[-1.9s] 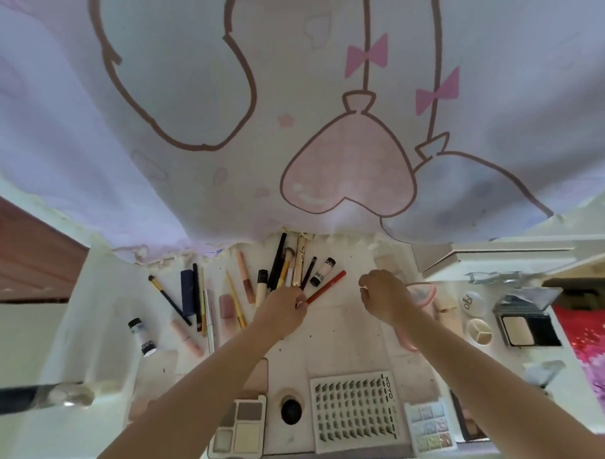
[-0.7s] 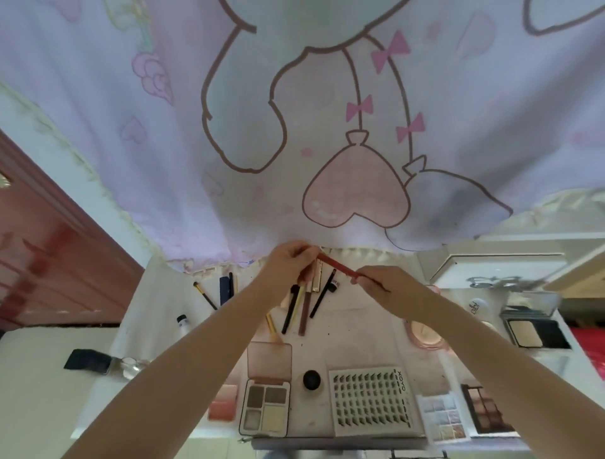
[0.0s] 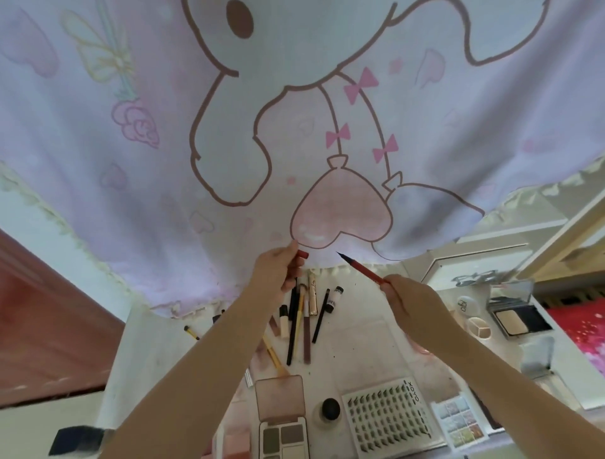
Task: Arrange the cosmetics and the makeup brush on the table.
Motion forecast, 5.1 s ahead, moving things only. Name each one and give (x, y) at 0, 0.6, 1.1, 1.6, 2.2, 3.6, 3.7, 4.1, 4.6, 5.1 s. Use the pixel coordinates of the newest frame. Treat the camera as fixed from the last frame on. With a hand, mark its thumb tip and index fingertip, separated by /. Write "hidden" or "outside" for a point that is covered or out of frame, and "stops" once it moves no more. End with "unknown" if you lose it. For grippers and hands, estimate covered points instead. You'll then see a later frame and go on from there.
red eyeliner pen: (370, 274) (351, 283) (357, 307) (368, 309) hidden (360, 302) stops
small pale pink bottle with black cap: (334, 299) (334, 299) hidden hidden (334, 296) (311, 314) (305, 317) (287, 318) (265, 336) (234, 339)
left hand: (296, 244)/(303, 258) (320, 259)/(326, 272) (348, 286)/(344, 288) (363, 288)/(358, 290) (304, 296)/(305, 299) (301, 320)/(304, 322) (296, 321)/(302, 319) (274, 300)/(276, 322) (252, 321)/(261, 352) (225, 315)/(233, 341)
right hand: (382, 280)/(382, 289) (366, 289)/(364, 295) (365, 321)/(363, 326) (369, 319)/(373, 326) (341, 299)/(332, 282) (326, 304)/(326, 320) (322, 304)/(326, 321) (301, 289)/(305, 319) (276, 303)/(287, 329) (250, 304)/(264, 337)

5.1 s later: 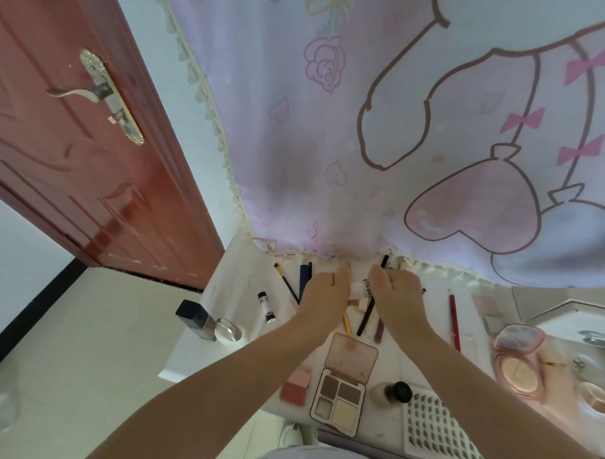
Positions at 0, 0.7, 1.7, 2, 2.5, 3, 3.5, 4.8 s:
small pale pink bottle with black cap: (359, 289) (319, 269) (311, 253) (318, 259) (321, 250) (321, 257) (296, 255) (265, 256)
mauve lip gloss with pink cap: hidden (333, 309) (333, 309) (333, 309) (333, 309) (333, 309) (333, 309) (346, 287)
left hand: (339, 266)/(345, 291) (317, 277)/(317, 275) (310, 253)/(309, 254) (315, 261)/(315, 261) (317, 250)/(316, 252) (316, 257)/(309, 258) (295, 268)/(294, 269) (270, 263)/(259, 225)
right hand: (366, 265)/(381, 300) (337, 276)/(327, 264) (324, 239)/(322, 251) (326, 258)/(322, 247) (334, 236)/(334, 249) (332, 252)/(326, 252) (326, 260)/(323, 249) (335, 291)/(344, 290)

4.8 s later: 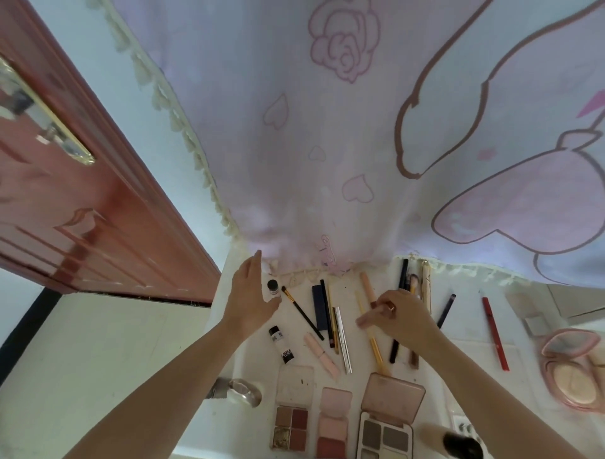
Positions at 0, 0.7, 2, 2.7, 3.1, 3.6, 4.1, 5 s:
mauve lip gloss with pink cap: (376, 313) (362, 321) (372, 278) (361, 262) (361, 262) (363, 264) (355, 280) (325, 301)
left hand: (279, 294)/(258, 249) (371, 328)/(344, 328) (349, 307)/(345, 283) (352, 266)/(340, 247) (342, 277)/(335, 262) (341, 298)/(335, 278) (334, 298)/(322, 282) (318, 302)/(313, 288)
right hand: (364, 319)/(375, 319) (376, 272)/(388, 320) (377, 261)/(373, 300) (363, 263)/(361, 264) (369, 248)/(360, 264) (371, 259)/(366, 263) (365, 282)/(357, 277) (338, 304)/(324, 299)

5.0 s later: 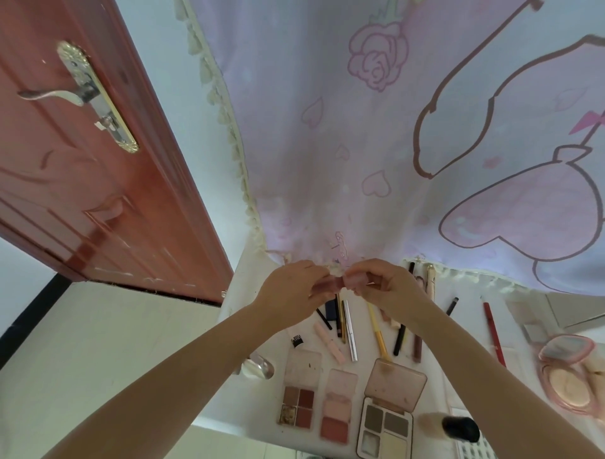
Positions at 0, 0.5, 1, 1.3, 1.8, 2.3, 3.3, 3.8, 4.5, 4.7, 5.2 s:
mauve lip gloss with pink cap: (341, 282) (276, 258) (268, 269) (272, 274) stops
small pale pink bottle with black cap: (295, 337) (295, 337) (295, 337) (295, 337) (300, 323) (335, 276) (374, 281) (381, 280) (369, 281) (366, 285) (351, 273)
left hand: (334, 283)/(330, 273) (283, 271)/(281, 265) (277, 279)/(272, 283) (278, 282)/(276, 279) (249, 281)/(243, 268) (322, 255)/(333, 265) (369, 242)/(349, 294) (372, 278)/(381, 285) (360, 277)/(366, 285) (359, 279)/(365, 288) (345, 278)/(348, 282)
right hand: (352, 285)/(342, 276) (346, 308)/(342, 293) (342, 320)/(343, 309) (291, 336)/(299, 325) (290, 333)/(287, 304) (350, 255)/(349, 276) (382, 264)/(393, 279) (407, 257)/(396, 285) (378, 284)/(379, 251) (375, 266)/(373, 278) (365, 273)/(358, 266)

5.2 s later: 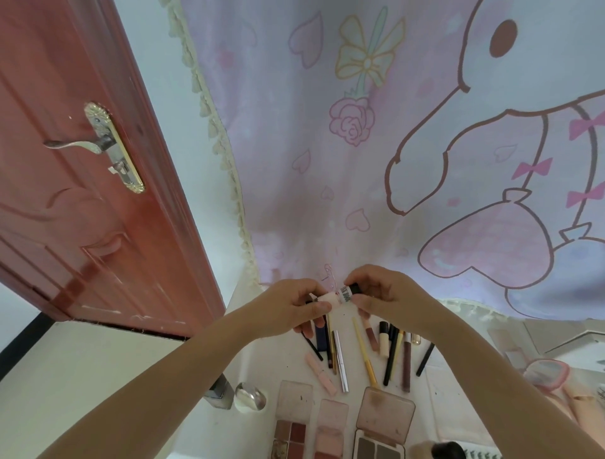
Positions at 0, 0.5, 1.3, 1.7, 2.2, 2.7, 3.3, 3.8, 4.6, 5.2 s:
small pale pink bottle with black cap: (335, 297) (277, 306) (258, 328) stops
slim pale pink lipstick tube: (320, 374) (320, 374) (314, 367) (317, 349) (328, 331) (349, 358) (381, 342) (350, 345) hidden hidden
left hand: (331, 303)/(333, 306) (281, 323)/(283, 314) (261, 344)/(261, 338) (236, 334)/(238, 332) (317, 335)/(315, 346) (334, 354)/(334, 365) (336, 330)/(342, 342) (337, 339)/(349, 348) (280, 326)/(277, 320) (275, 323)/(276, 317)
right hand: (348, 298)/(341, 291) (327, 305)/(313, 293) (321, 381)/(328, 378) (323, 360)/(328, 362) (332, 334)/(324, 334) (352, 359)/(347, 358) (387, 342)/(380, 337) (352, 347)/(343, 339) (327, 334)/(335, 335) (321, 338)/(329, 343)

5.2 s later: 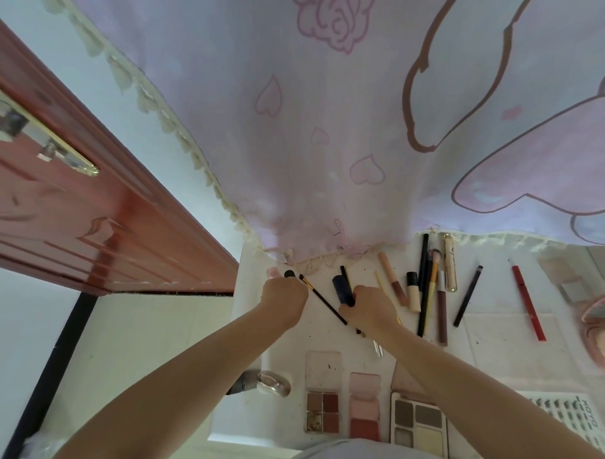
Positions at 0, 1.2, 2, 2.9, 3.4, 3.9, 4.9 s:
navy blue rectangular lipstick: (343, 292) (432, 363) (352, 395) (273, 334) (282, 330) (280, 334) (273, 343)
slim silver cosmetic tube: (377, 346) (377, 346) (377, 346) (377, 346) (377, 346) (364, 312) (415, 340)
left hand: (288, 297)/(288, 288) (313, 339)/(323, 331) (354, 393)/(355, 384) (272, 331)/(267, 321) (267, 323)/(271, 316) (273, 321)/(279, 306) (402, 336)/(379, 330)
right hand: (342, 304)/(351, 309) (421, 354)/(412, 344) (380, 384)/(365, 367) (395, 330)/(389, 330) (367, 329)/(374, 326) (375, 328)/(383, 332) (424, 286)/(451, 337)

